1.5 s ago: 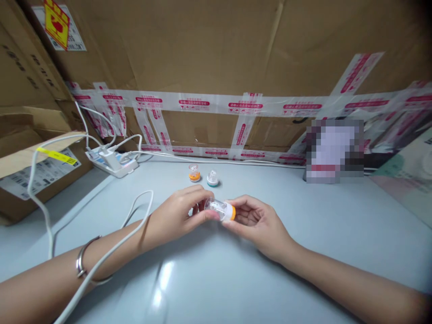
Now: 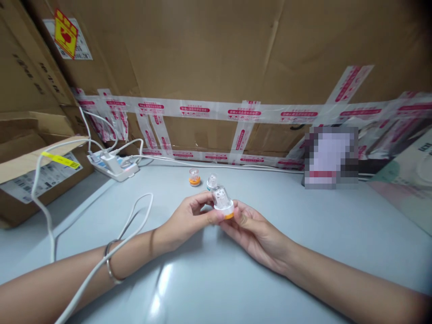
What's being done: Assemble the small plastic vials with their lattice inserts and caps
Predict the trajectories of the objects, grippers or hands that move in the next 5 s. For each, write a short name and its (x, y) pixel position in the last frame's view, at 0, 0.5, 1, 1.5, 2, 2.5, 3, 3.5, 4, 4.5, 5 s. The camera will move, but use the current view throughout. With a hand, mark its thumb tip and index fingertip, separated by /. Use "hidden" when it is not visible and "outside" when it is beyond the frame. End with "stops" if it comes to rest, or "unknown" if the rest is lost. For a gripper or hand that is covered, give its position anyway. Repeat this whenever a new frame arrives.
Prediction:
clear vial with white and orange cap: (223, 202) (223, 202) (221, 210) (219, 211) (226, 200) (223, 201) (224, 203) (226, 204) (226, 205) (221, 207) (238, 186)
left hand: (226, 213)/(231, 203) (222, 208)/(230, 197) (217, 203)/(222, 193) (219, 209)/(222, 193) (226, 209)/(229, 201) (225, 209)/(230, 201) (228, 210)/(227, 203) (228, 212)/(232, 205) (227, 212)/(234, 206) (226, 216)/(224, 203) (221, 218)/(223, 209)
right hand: (232, 207)/(226, 206) (230, 208)/(219, 199) (228, 210)/(217, 203) (226, 214)/(216, 203) (230, 204)/(221, 202) (230, 207)/(222, 202) (230, 211)/(231, 207) (231, 210)/(227, 207) (231, 213)/(221, 205) (224, 211)/(223, 199) (237, 188)/(237, 183)

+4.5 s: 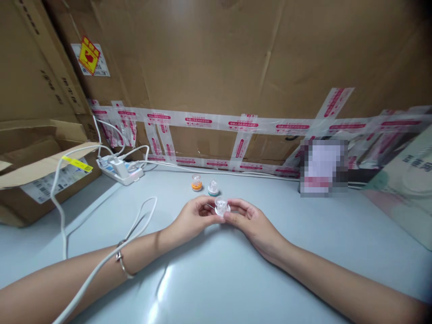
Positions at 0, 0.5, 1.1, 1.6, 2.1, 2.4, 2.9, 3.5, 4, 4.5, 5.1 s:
clear vial with white and orange cap: (222, 208) (237, 190) stops
clear plastic vial cup: (196, 180) (196, 180) (196, 180) (196, 180) (201, 199) (214, 211) (218, 221) (218, 226) hidden hidden (206, 202)
orange screw cap: (197, 187) (197, 187) (197, 187) (197, 187) (200, 205) (223, 216) (228, 225) (226, 228) (226, 231) (225, 229) (222, 223)
white lattice insert stem: hidden hidden hidden hidden hidden (214, 210) (219, 221) hidden hidden hidden (219, 219)
white round cap cover: hidden hidden hidden hidden hidden (226, 218) (231, 226) (231, 228) hidden hidden hidden
left hand: (226, 219)/(224, 207) (222, 221)/(224, 212) (221, 219)/(226, 216) (197, 187)/(194, 163) (205, 208)/(208, 197) (222, 223)/(219, 208) (221, 230)/(226, 219) (215, 231)/(230, 230) (217, 236)/(232, 227) (216, 238)/(230, 230) (211, 204)/(211, 197)
right hand: (225, 214)/(223, 203) (237, 194)/(236, 188) (236, 192)/(234, 191) (247, 184)/(250, 173) (250, 206)/(250, 190) (231, 217)/(225, 204) (222, 236)/(210, 223) (221, 239)/(210, 225) (222, 240)/(211, 224) (220, 239)/(209, 223) (220, 235)/(214, 218)

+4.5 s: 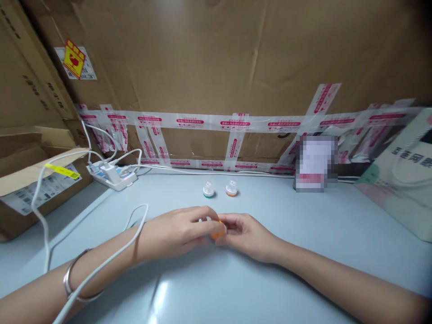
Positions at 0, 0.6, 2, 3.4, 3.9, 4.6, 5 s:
orange screw cap: (219, 231) (216, 225) (217, 225) (221, 208) stops
left hand: (210, 241)/(224, 232) (204, 206)/(204, 199) (216, 221)/(219, 218) (212, 238)/(216, 222) (209, 232)/(211, 232) (212, 229)/(216, 226) (219, 227)/(218, 217)
right hand: (215, 242)/(203, 226) (215, 237)/(209, 220) (213, 232)/(209, 214) (233, 207)/(229, 200) (224, 220)/(221, 218) (222, 227)/(222, 232) (222, 230)/(223, 235)

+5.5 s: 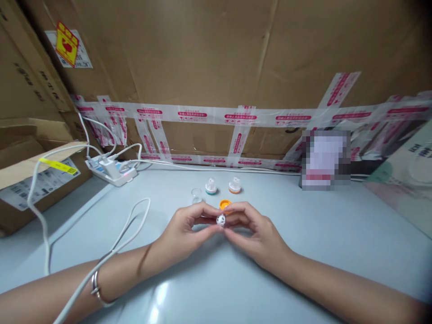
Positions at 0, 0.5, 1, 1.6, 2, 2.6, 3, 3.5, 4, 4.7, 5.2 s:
white lattice insert stem: (221, 221) (221, 225) (221, 231) (221, 228) (218, 221) (220, 224) (220, 226) (221, 223) (220, 227) stops
white lattice basket flap: hidden hidden hidden hidden hidden hidden (208, 214) (212, 214) (215, 225) (216, 221) (211, 219)
white lattice basket flap: hidden hidden hidden hidden hidden hidden hidden hidden hidden (224, 223) (232, 217)
left hand: (221, 227)/(224, 217) (220, 232)/(225, 222) (217, 232)/(224, 232) (217, 232)/(222, 225) (220, 227)/(223, 219) (214, 227)/(224, 223) (212, 218)/(216, 210) (213, 216)/(220, 209) (217, 233)/(219, 228) (211, 222)/(216, 223) (211, 218)/(214, 222)
right hand: (225, 232)/(223, 216) (224, 222)/(218, 215) (220, 229)/(211, 218) (220, 231)/(215, 220) (217, 227)/(223, 222) (223, 223)/(224, 222) (224, 230)/(221, 230) (226, 223)/(224, 229) (223, 227)/(220, 230) (227, 219)/(228, 225) (231, 207)/(232, 213)

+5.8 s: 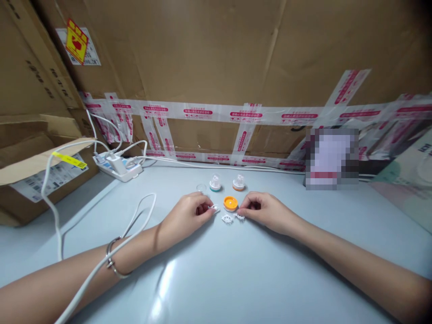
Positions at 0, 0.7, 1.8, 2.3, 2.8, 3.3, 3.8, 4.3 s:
orange screw cap: (231, 203) (230, 202) (230, 235) (227, 222) (224, 218) (214, 220) (205, 227) (207, 225)
white round cap cover: (231, 210) (230, 208) hidden hidden hidden (227, 222) (227, 226) (225, 225)
left hand: (214, 210)/(214, 212) (209, 201)/(218, 199) (228, 246)/(232, 230) (229, 230)/(232, 217) (231, 226)/(229, 214) (214, 227)/(222, 216) (206, 238)/(212, 219) (227, 237)/(226, 223)
right hand: (237, 211)/(241, 215) (227, 210)/(227, 199) (231, 255)/(225, 230) (224, 234)/(226, 217) (222, 227)/(224, 216) (227, 230)/(225, 217) (229, 236)/(224, 220) (226, 236)/(222, 222)

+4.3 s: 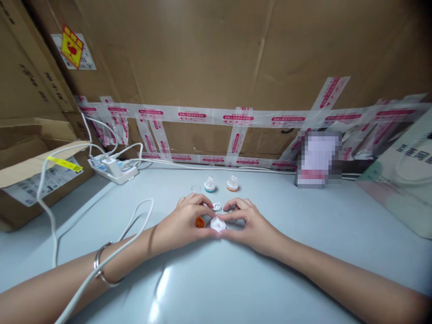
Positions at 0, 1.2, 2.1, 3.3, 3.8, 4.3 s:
white round cap cover: (218, 224) (219, 233) (215, 230) (219, 232) stops
left hand: (220, 235)/(220, 222) (218, 240)/(218, 231) (214, 238)/(211, 229) (214, 229)/(214, 232) (212, 229)/(208, 235) (206, 241)/(211, 245)
right hand: (220, 234)/(215, 222) (230, 233)/(227, 237) (235, 228)/(234, 235) (221, 239)/(218, 230) (222, 242)/(216, 230) (222, 241)/(220, 229)

